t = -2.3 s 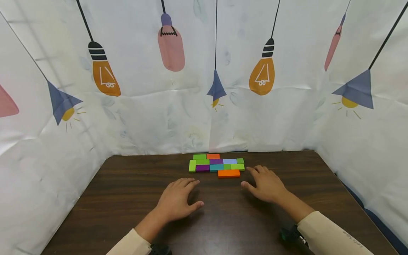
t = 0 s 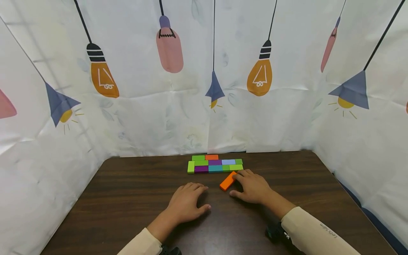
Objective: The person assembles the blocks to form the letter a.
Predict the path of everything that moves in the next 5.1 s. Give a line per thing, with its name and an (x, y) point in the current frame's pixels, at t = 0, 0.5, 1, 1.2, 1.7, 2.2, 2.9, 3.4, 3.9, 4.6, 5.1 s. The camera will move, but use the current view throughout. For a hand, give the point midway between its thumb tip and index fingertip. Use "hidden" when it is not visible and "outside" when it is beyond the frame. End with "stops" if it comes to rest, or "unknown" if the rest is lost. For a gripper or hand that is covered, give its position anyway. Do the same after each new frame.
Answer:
right hand: (226, 186) (224, 188) (227, 188) (228, 187) (227, 187) (222, 188) (223, 174) stops

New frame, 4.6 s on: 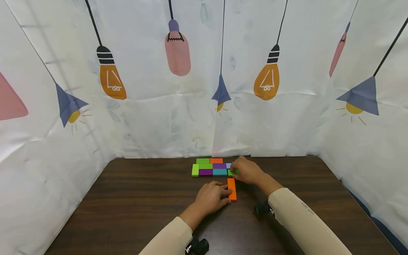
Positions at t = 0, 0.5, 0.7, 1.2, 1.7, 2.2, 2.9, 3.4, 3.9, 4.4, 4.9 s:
small green square block: (231, 172) (233, 172) (236, 172) (244, 180) (246, 193) (245, 201) (239, 205) (235, 205) stops
right hand: (226, 177) (227, 176) (230, 177) (239, 185) (242, 198) (240, 207) (235, 210) (230, 212) (229, 209) (228, 207) (228, 205)

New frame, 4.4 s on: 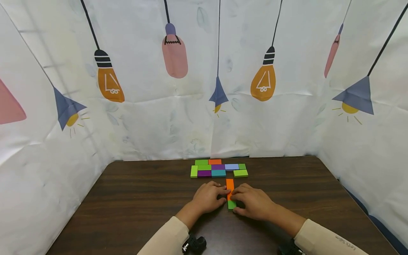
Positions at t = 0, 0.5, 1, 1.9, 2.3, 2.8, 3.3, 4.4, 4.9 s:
left hand: (222, 197) (224, 196) (224, 193) (218, 184) (214, 182) (214, 183) (213, 183) (215, 184) (209, 180)
right hand: (226, 208) (226, 206) (228, 201) stops

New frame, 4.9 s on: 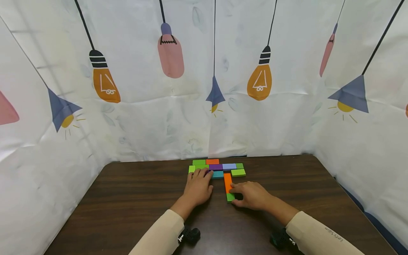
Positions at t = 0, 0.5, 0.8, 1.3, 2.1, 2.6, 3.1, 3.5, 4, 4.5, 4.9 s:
lime green rectangular block: (192, 170) (191, 170) (191, 170) (191, 170) (190, 172) (189, 173) (185, 179) (186, 184) (197, 191) (214, 203) (219, 208)
left hand: (207, 180) (202, 181) (202, 180) (202, 180) (193, 177) (184, 178) (179, 184) (178, 189) (189, 197) (206, 209) (212, 214)

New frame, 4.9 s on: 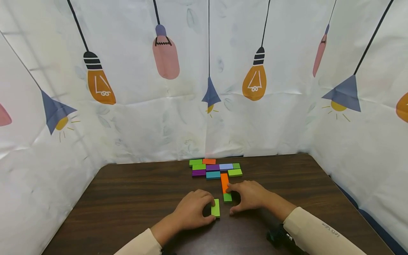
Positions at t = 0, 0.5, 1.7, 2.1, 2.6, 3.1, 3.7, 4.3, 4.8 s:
lime green rectangular block: (215, 208) (221, 211) (227, 214) (229, 212) stops
left hand: (209, 215) (213, 219) (219, 220) (220, 219) stops

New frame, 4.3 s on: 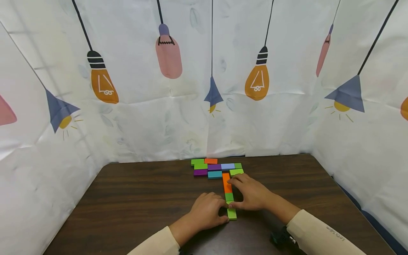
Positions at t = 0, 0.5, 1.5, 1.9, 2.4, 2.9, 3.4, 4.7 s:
green rectangular block: (201, 166) (201, 166) (201, 166) (201, 166) (201, 166) (196, 166) (186, 168) (187, 182)
left hand: (223, 216) (223, 217) (214, 198) (198, 178) (198, 175) (191, 176) (182, 175) (179, 186)

